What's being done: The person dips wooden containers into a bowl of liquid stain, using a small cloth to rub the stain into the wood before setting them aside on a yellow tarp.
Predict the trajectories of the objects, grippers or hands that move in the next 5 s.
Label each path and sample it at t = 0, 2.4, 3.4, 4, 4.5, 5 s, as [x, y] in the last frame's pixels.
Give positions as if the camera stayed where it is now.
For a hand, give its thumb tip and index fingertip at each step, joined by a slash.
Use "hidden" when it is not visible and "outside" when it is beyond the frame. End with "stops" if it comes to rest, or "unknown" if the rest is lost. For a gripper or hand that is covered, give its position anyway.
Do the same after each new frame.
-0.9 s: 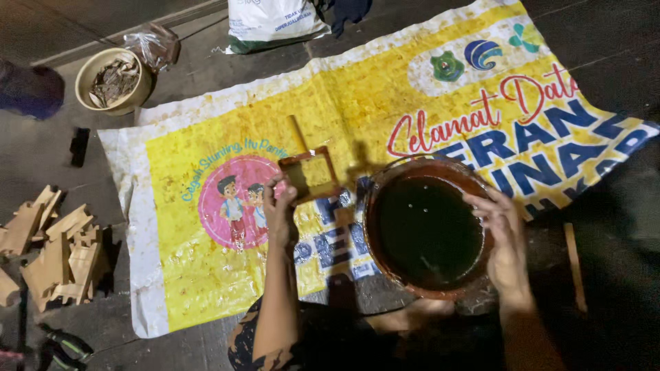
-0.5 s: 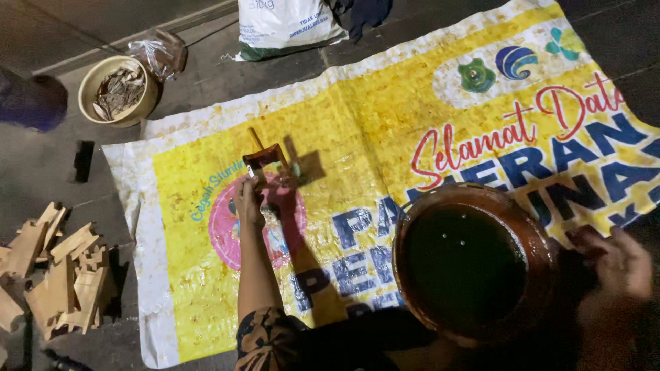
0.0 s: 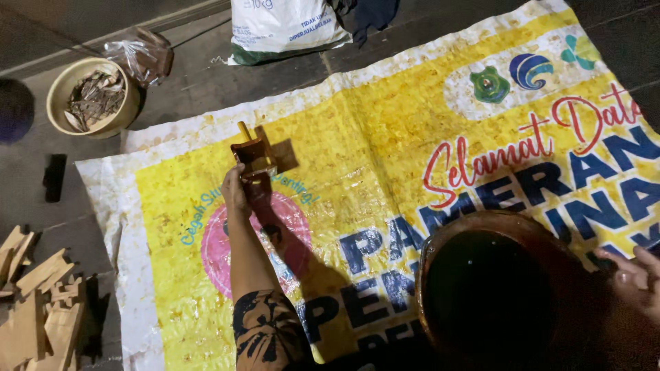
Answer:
square wooden container with stick handle: hidden outside [510, 295] [492, 291] [494, 286] [527, 288]
left hand: [241, 167]/[243, 165] [356, 330]/[342, 321] outside/[396, 358] outside/[390, 354] [403, 357]/[391, 342] [481, 307]/[438, 285]
right hand: [632, 255]/[605, 252] outside [532, 305]/[537, 291] [507, 292]/[503, 285] [526, 290]/[535, 277] [574, 337]/[594, 332]

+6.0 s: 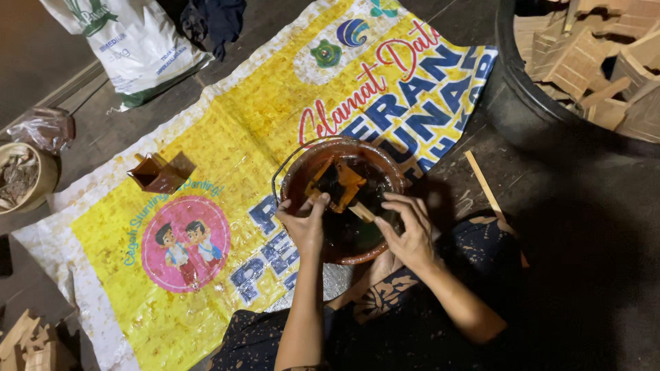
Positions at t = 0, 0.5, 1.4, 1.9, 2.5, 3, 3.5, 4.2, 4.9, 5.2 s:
left hand: [330, 192]/[294, 201] [347, 201]/[307, 202] [332, 191]/[294, 191] [325, 191]/[285, 187] [321, 197]/[292, 193] [323, 197]/[294, 186] [337, 213]/[294, 182] [335, 205]/[298, 177] [334, 204]/[301, 183] [342, 214]/[297, 176]
right hand: [377, 218]/[384, 206] [392, 210]/[397, 200] [337, 174]/[356, 150] [338, 171]/[331, 145] [338, 175]/[339, 157] [338, 174]/[342, 152] [357, 191]/[361, 152] [354, 182]/[360, 152] [352, 183]/[354, 159] [366, 191]/[368, 148]

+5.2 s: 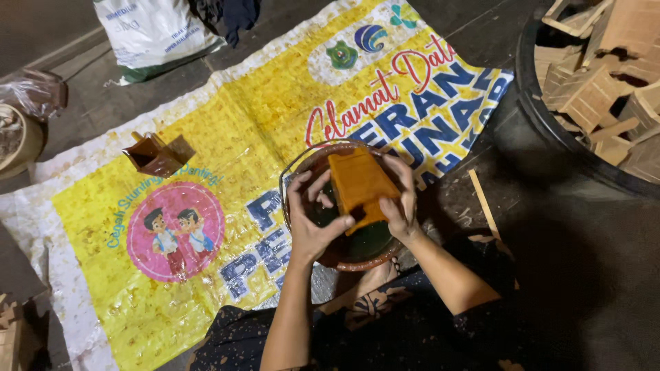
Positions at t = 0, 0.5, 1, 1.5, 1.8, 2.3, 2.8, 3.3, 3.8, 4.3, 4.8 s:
square wooden container with stick handle: [363, 188] [349, 198] [355, 193] [356, 195] [356, 191] [354, 196] [365, 200] [373, 191] [367, 194] [370, 208] [372, 207]
left hand: [355, 218]/[311, 174] [338, 204]/[311, 188] [347, 218]/[306, 184] [353, 216]/[308, 183] [355, 220]/[324, 171] [353, 227]/[334, 165] [343, 219]/[303, 190] [365, 225]/[322, 171] [357, 215]/[324, 182] [360, 223]/[332, 200] [365, 242]/[330, 188]
right hand: [382, 198]/[387, 155] [359, 182]/[363, 163] [370, 198]/[378, 163] [376, 188]/[375, 160] [366, 212]/[363, 152] [369, 224]/[330, 162] [377, 196]/[391, 164] [395, 202]/[404, 157] [369, 176]/[394, 154] [379, 198]/[395, 180] [386, 220]/[398, 176]

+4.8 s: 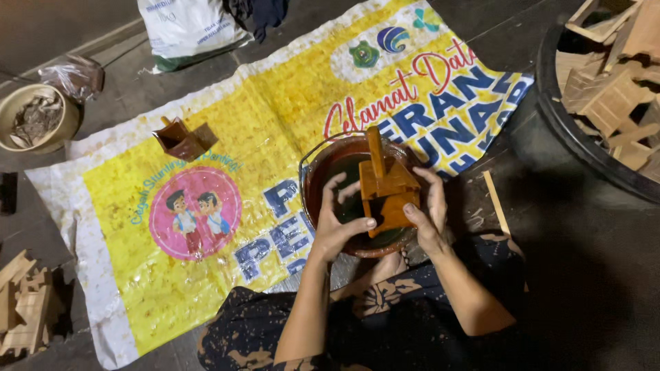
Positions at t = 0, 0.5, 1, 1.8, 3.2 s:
square wooden container with stick handle: [389, 194] [382, 189] [379, 184] [211, 115] [190, 112]
left hand: [380, 225]/[348, 175] [371, 205]/[343, 179] [374, 206]/[342, 170] [230, 236]/[212, 236] [231, 226]/[219, 222]
right hand: [402, 205]/[416, 166] [386, 182]/[404, 160] [396, 181]/[404, 155] [218, 105]/[236, 110] [194, 125]/[196, 114]

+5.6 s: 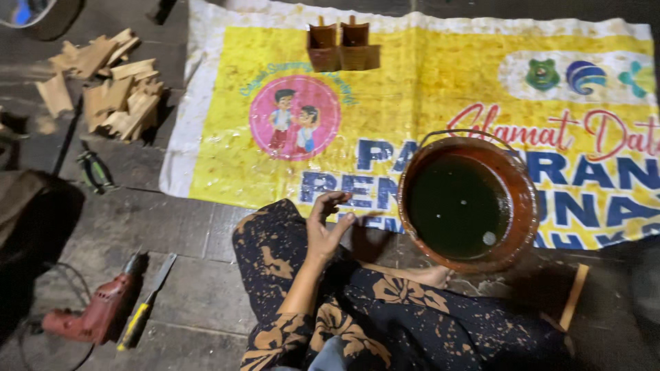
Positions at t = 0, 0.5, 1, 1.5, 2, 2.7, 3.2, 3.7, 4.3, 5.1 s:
square wooden container with stick handle: hidden outside [466, 224] [440, 215] [469, 193] [459, 201] [457, 205] [480, 184] [474, 180] [478, 209]
left hand: [357, 215]/[342, 194] [472, 252]/[464, 201] [450, 266]/[441, 199] [430, 254]/[435, 210] [382, 236]/[374, 203] [379, 240]/[375, 219] [372, 219]/[369, 208] [453, 188]/[422, 176] [451, 177]/[412, 168] [482, 221]/[446, 187]

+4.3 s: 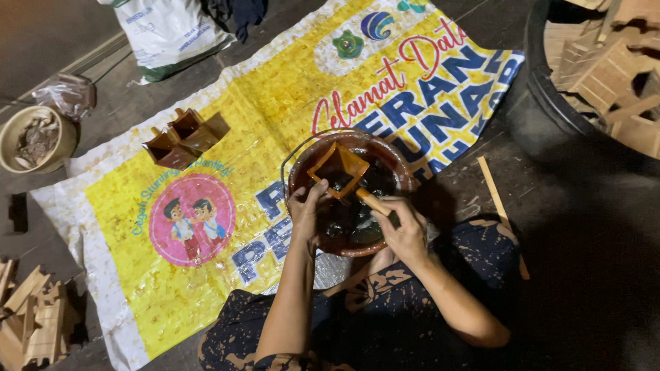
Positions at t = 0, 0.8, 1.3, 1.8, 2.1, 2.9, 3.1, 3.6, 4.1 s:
square wooden container with stick handle: [338, 171] [359, 190] [346, 176] [343, 174] [343, 160] [345, 190] [352, 194] stops
left hand: [321, 182]/[301, 191] [367, 197]/[326, 191] [341, 183]/[299, 178] [337, 183]/[297, 175] [340, 201]/[279, 162] [336, 207]/[305, 185] [349, 232]/[304, 183] [339, 198]/[310, 177] [341, 205]/[306, 176]
right hand: [375, 211]/[379, 205] [402, 205]/[406, 194] [376, 160]/[372, 141] [353, 150]/[348, 132] [379, 175]/[365, 117] [352, 176]/[355, 156] [377, 212]/[382, 155] [363, 175]/[365, 155] [368, 182]/[369, 157]

